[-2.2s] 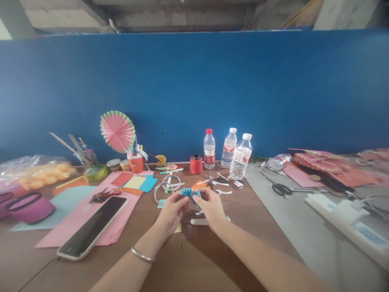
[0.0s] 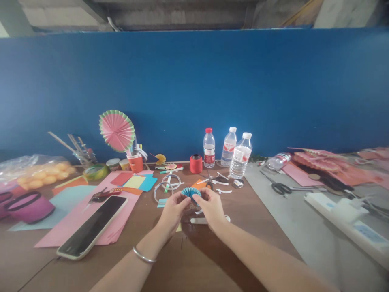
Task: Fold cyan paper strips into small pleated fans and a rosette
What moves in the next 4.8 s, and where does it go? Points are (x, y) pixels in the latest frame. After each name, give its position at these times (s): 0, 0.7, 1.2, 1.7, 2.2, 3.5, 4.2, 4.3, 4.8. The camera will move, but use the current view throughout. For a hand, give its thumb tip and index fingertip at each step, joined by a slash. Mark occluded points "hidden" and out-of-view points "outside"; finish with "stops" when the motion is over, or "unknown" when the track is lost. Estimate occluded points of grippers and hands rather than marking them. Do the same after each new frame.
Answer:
cyan pleated paper fan: (190, 192) (191, 193) (191, 193) (190, 192) (191, 193) (191, 193) (192, 199) (192, 199) (191, 203)
left hand: (192, 198)/(193, 196) (192, 198)/(191, 198) (192, 199)/(192, 197) (191, 199)/(191, 199) (191, 199)/(191, 199) (192, 200)/(193, 199) (188, 206)/(189, 208) (188, 207)/(189, 208) (187, 209)/(193, 205)
right hand: (195, 195)/(194, 194) (195, 195)/(194, 194) (194, 195)/(194, 194) (194, 195)/(193, 193) (194, 196)/(193, 192) (193, 196)/(192, 193) (190, 201)/(188, 198) (190, 202)/(187, 197) (193, 195)/(186, 196)

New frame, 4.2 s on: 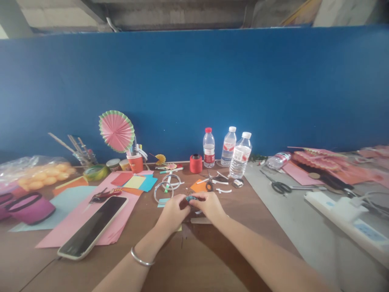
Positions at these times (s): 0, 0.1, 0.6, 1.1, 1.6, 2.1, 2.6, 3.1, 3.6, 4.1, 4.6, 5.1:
cyan pleated paper fan: (192, 199) (193, 199) (191, 203) (191, 200) (191, 214) (196, 198) (193, 199) (193, 199) (192, 196) (189, 194) (190, 194) (189, 188)
left hand: (188, 206)/(189, 208) (188, 207)/(189, 208) (188, 209)/(194, 205) (192, 208)/(193, 207) (187, 222)/(192, 220) (191, 202)/(193, 199) (185, 202)/(188, 202) (191, 203)/(194, 199) (186, 201)/(189, 197) (184, 201)/(187, 194) (183, 196)/(186, 190) (181, 190)/(178, 189)
right hand: (190, 201)/(188, 198) (190, 202)/(187, 197) (193, 195)/(186, 196) (197, 206)/(186, 195) (192, 220)/(181, 212) (195, 201)/(192, 198) (193, 202)/(191, 197) (195, 200)/(193, 200) (193, 202)/(192, 186) (198, 192)/(191, 194) (193, 198)/(192, 196) (195, 192)/(193, 192)

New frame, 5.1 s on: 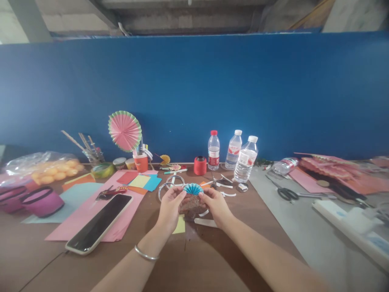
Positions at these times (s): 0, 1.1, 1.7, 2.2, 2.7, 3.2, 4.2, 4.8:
left hand: (185, 191)/(182, 190) (190, 195)/(186, 193) (191, 197)/(189, 194) (193, 200)/(193, 195) (191, 197)/(190, 194) (193, 199)/(191, 195) (196, 203)/(196, 197) (195, 202)/(194, 197)

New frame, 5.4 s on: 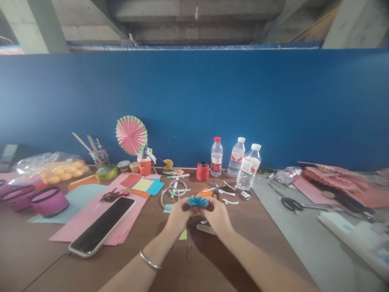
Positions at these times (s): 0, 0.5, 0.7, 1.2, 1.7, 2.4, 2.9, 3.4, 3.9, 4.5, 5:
cyan pleated paper fan: (198, 202) (196, 197) (195, 197) (185, 189) (198, 196) (203, 197) stops
light cyan paper strip: (168, 208) (168, 208) (168, 208) (168, 208) (168, 208) (168, 208) (168, 208) (168, 208) (168, 208) (182, 211) (185, 208)
white-handled knife: (208, 230) (208, 230) (208, 230) (208, 230) (208, 230) (208, 230) hidden hidden hidden (219, 222) (231, 218)
left hand: (198, 208)/(199, 202) (198, 206)/(197, 199) (197, 205)/(195, 197) (188, 198)/(185, 194) (195, 202)/(194, 200) (169, 192)/(167, 189) (167, 197)/(163, 188) (169, 198)/(169, 195) (169, 194)/(168, 191) (183, 211)/(184, 208) (184, 206)/(188, 203)
right hand: (200, 208)/(199, 204) (199, 207)/(199, 197) (200, 205)/(201, 195) (206, 199)/(206, 194) (203, 202)/(206, 192) (211, 197)/(212, 191) (201, 220)/(196, 211) (206, 226)/(195, 217) (201, 218)/(197, 217) (196, 227)/(192, 222) (202, 212)/(200, 207)

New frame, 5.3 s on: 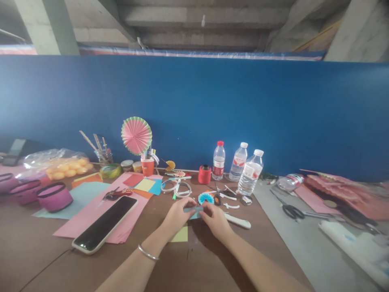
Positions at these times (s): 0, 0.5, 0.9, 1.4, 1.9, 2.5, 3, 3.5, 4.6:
light cyan paper strip: (193, 211) (215, 196) (211, 198) (197, 214) (200, 216) (195, 221) (192, 223) (190, 223) (193, 224)
yellow paper square: (180, 234) (178, 234) (181, 215) hidden hidden (167, 214) stops
left hand: (192, 211)/(196, 205) (186, 233)/(197, 209) (185, 203)/(190, 195) (193, 212)/(196, 215) (193, 210)/(194, 214) (194, 217)/(196, 216) (195, 219)/(195, 221) (192, 219)/(192, 220) (190, 217)/(193, 218)
right hand: (202, 211)/(200, 209) (221, 198)/(220, 195) (215, 200)/(215, 198) (207, 214)/(202, 213) (204, 214)/(200, 213) (204, 217)/(199, 218) (203, 217)/(198, 219) (201, 218)/(197, 220) (200, 220)/(196, 220)

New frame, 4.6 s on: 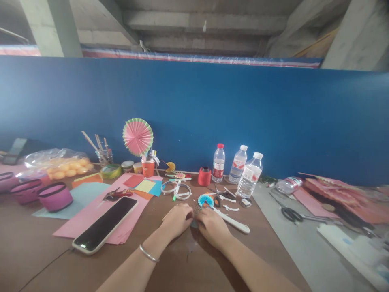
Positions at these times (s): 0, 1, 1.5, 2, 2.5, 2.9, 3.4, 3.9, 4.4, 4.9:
light cyan paper strip: (195, 223) (197, 216) (198, 220) (198, 217) (198, 220) (198, 216) (198, 218) (198, 216) stops
left hand: (190, 219)/(192, 220) (193, 210)/(194, 214) (196, 214)/(196, 220) (193, 211)/(194, 215) (195, 215)/(196, 217) (194, 212)/(194, 214) (197, 214)/(197, 218) (196, 211)/(196, 215) (196, 210)/(196, 215) (195, 206)/(196, 212)
right hand: (200, 222)/(196, 222) (204, 212)/(202, 216) (201, 214)/(200, 218) (202, 211)/(202, 216) (201, 214)/(201, 219) (204, 212)/(203, 216) (203, 213)/(202, 217) (202, 212)/(201, 216) (202, 215)/(201, 214) (205, 206)/(202, 213)

